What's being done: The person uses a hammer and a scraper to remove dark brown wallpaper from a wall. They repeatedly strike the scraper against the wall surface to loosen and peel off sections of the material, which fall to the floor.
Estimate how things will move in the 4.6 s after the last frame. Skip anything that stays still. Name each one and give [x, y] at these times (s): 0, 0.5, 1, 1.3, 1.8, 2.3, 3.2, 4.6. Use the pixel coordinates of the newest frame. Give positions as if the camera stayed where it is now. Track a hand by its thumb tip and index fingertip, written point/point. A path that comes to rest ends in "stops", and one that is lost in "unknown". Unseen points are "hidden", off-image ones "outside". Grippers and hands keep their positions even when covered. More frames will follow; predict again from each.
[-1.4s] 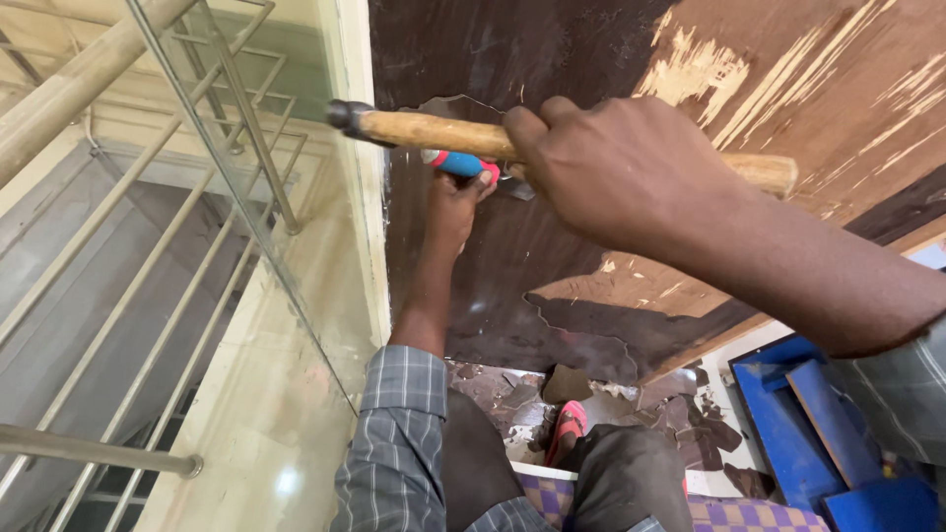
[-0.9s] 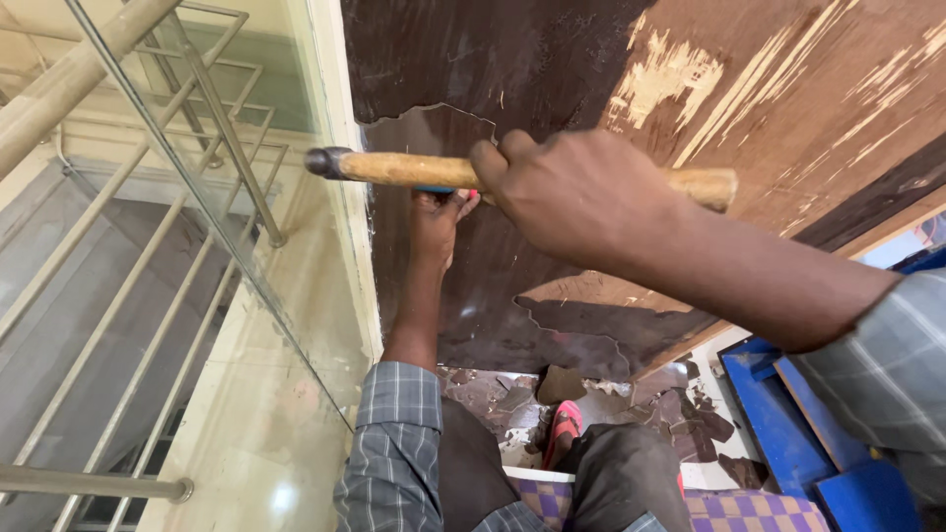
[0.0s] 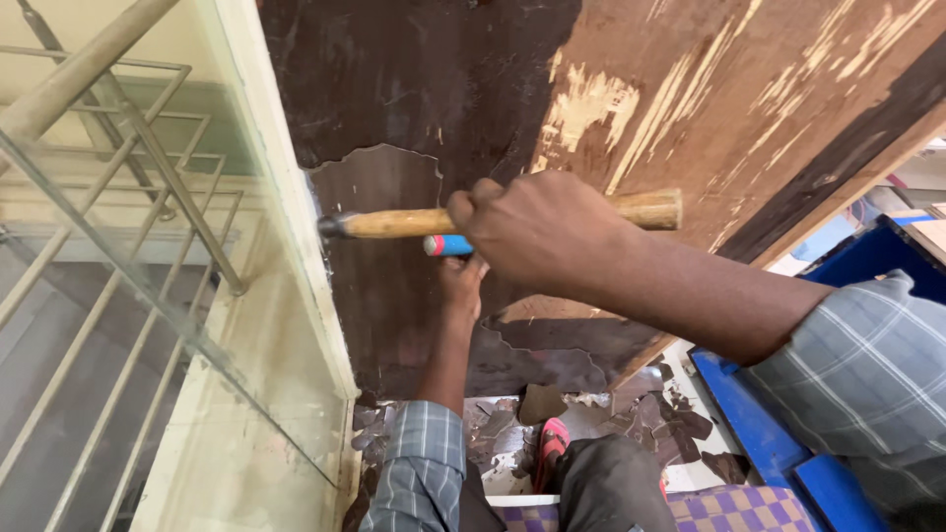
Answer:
ball-peen hammer with wooden handle: [466, 220] [606, 296] [614, 400] [654, 398] [655, 392] [680, 378] [660, 361] [612, 357]
scraper with blue and pink handle: [467, 247] [503, 315] [529, 319] [534, 272] [526, 251] [516, 245] [518, 237] [518, 228]
left hand: [483, 250]/[477, 244] [508, 327]/[512, 303] [552, 355]/[563, 325] [551, 307]/[556, 294] [545, 279]/[550, 270] [538, 268]/[543, 257] [544, 264]/[548, 249] [549, 251]/[553, 237]
right hand: [491, 230]/[492, 206] [621, 349]/[626, 329] [614, 440]/[612, 437] [638, 436]/[637, 431] [641, 433]/[637, 426] [657, 400]/[656, 404] [639, 380]/[636, 386] [605, 365]/[604, 366]

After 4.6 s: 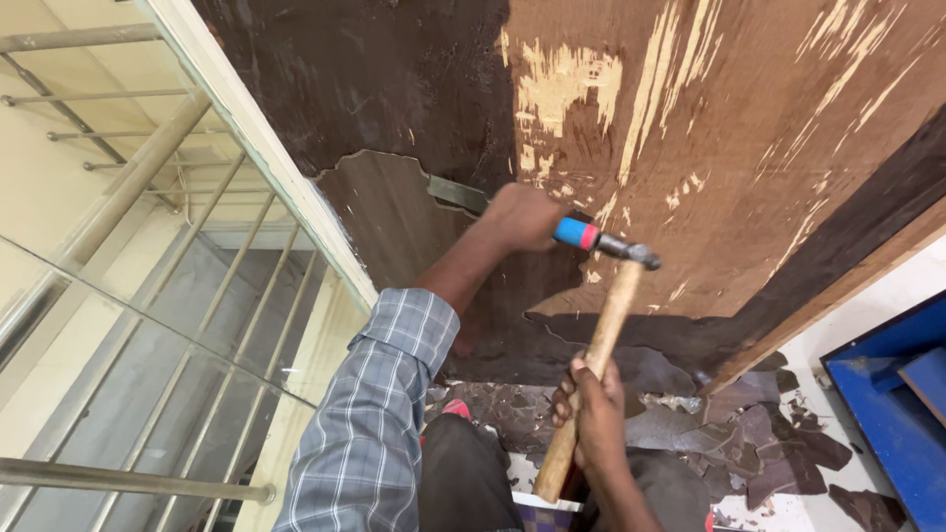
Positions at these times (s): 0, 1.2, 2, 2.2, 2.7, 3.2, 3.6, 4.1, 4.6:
ball-peen hammer with wooden handle: [600, 352] [604, 346] [597, 345] [622, 345] [571, 347] [582, 338] [582, 335] [594, 332] [560, 339]
scraper with blue and pink handle: [517, 213] [514, 210] [505, 214] [503, 214] [490, 212] [480, 213] [479, 210] [472, 209] [464, 211]
left hand: [550, 237]/[556, 222] [543, 234]/[547, 215] [539, 237]/[540, 214] [537, 239]/[538, 215] [524, 238]/[522, 212] [518, 237]/[514, 212] [515, 237]/[510, 212] [507, 234]/[506, 213] [492, 240]/[492, 218]
right hand: [591, 359]/[592, 360] [586, 359]/[583, 355] [577, 359]/[576, 356] [582, 360]/[582, 357] [560, 360]/[559, 357] [563, 357]/[562, 351] [563, 355]/[561, 350] [561, 354]/[562, 348] [543, 355]/[544, 349]

